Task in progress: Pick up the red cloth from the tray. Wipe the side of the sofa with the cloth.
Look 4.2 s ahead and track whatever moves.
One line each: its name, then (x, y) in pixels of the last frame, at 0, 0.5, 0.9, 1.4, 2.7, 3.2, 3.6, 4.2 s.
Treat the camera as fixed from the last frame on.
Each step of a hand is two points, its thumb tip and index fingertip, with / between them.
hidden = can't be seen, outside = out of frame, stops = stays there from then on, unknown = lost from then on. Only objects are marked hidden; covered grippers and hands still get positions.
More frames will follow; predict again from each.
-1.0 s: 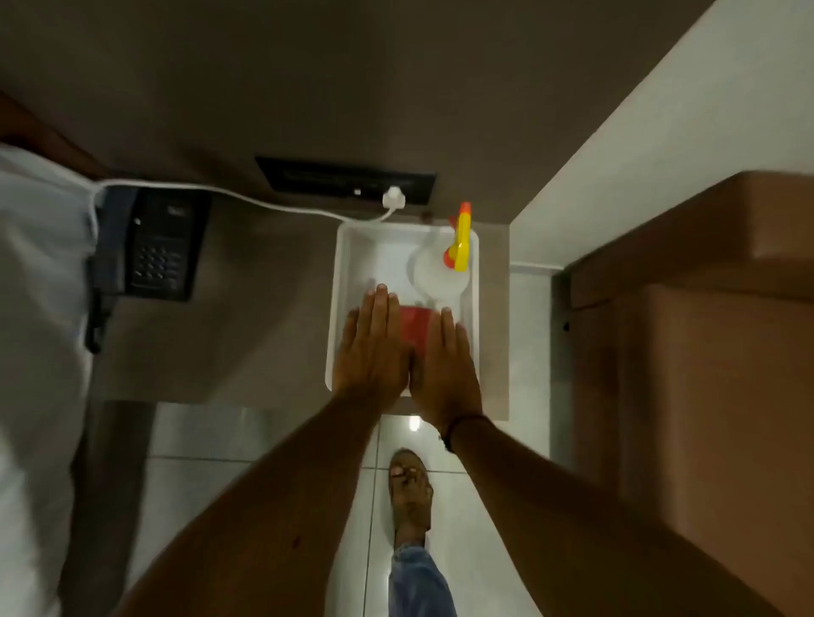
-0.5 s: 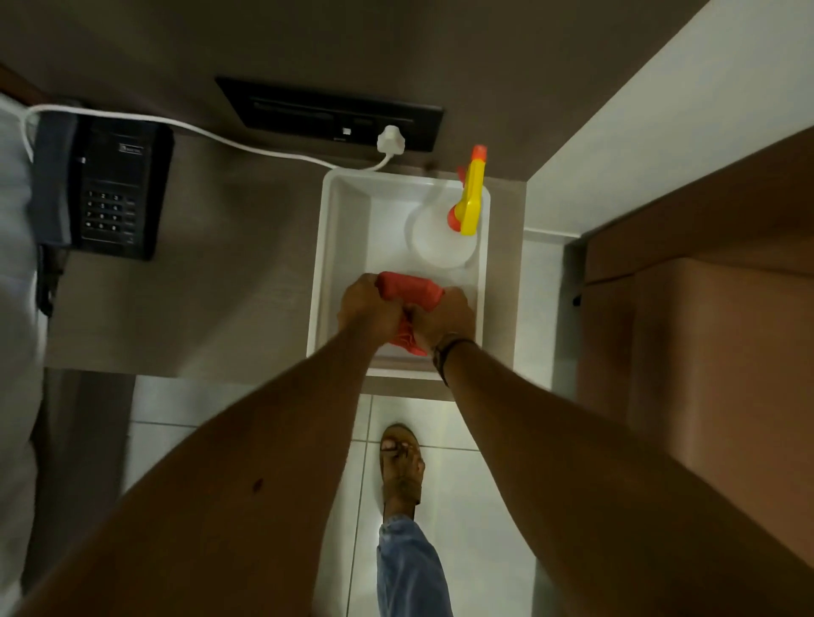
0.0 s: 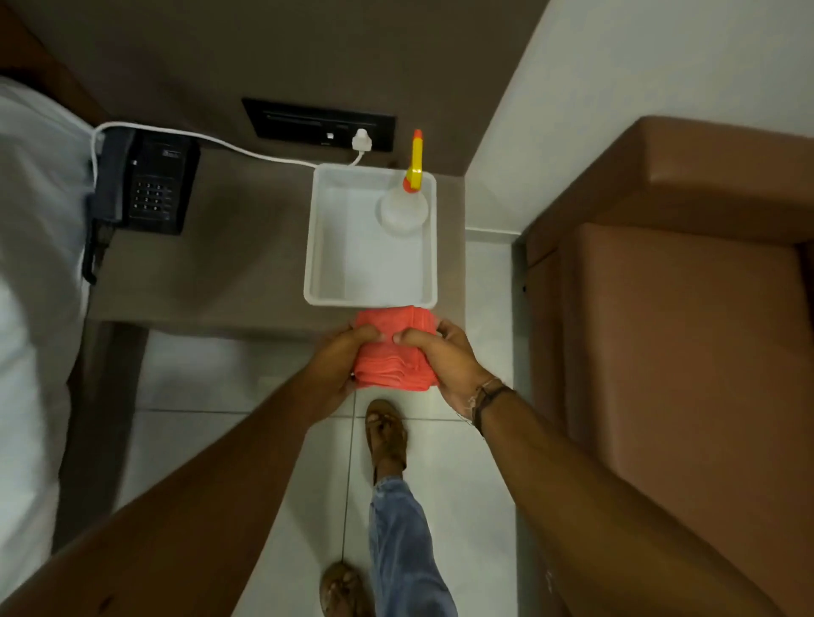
red folded cloth: (396, 347) (481, 583) (522, 593) (528, 506) (546, 526) (546, 548) (557, 587) (545, 614)
left hand: (387, 341)/(393, 331) (483, 582)/(492, 566) (518, 588)/(521, 573) (540, 511)/(532, 495) (553, 533)/(541, 511) (556, 556)/(544, 530) (565, 596)/(551, 564) outside/(543, 589)
right hand: (394, 341)/(403, 329) (488, 596)/(485, 564) (614, 585)/(624, 540) (614, 583)/(627, 537) (612, 593)/(637, 551) (609, 591)/(634, 550) (609, 593)/(635, 552) outside

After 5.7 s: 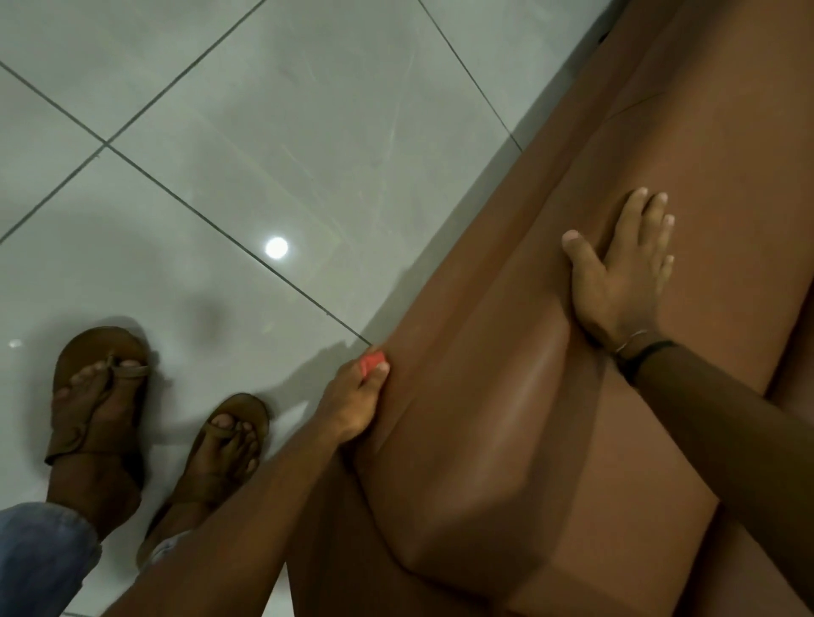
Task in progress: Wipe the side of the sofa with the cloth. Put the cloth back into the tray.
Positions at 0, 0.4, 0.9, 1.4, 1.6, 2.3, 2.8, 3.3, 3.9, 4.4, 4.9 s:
red folded cloth: (371, 364) (384, 367) (430, 287) (479, 236) (526, 208) (517, 172) (526, 193) hidden hidden outside outside
left hand: (386, 362)/(383, 348) (396, 361)/(391, 345) (452, 280)/(438, 278) (498, 230)/(481, 230) (545, 200)/(523, 191) (536, 172)/(519, 177) (533, 170)/(538, 192) unknown
right hand: (568, 243)/(642, 199) (525, 303)/(603, 252) (524, 302)/(600, 252) (523, 304)/(593, 261) (521, 304)/(592, 262) (523, 284)/(571, 277) (522, 302)/(576, 262) unknown

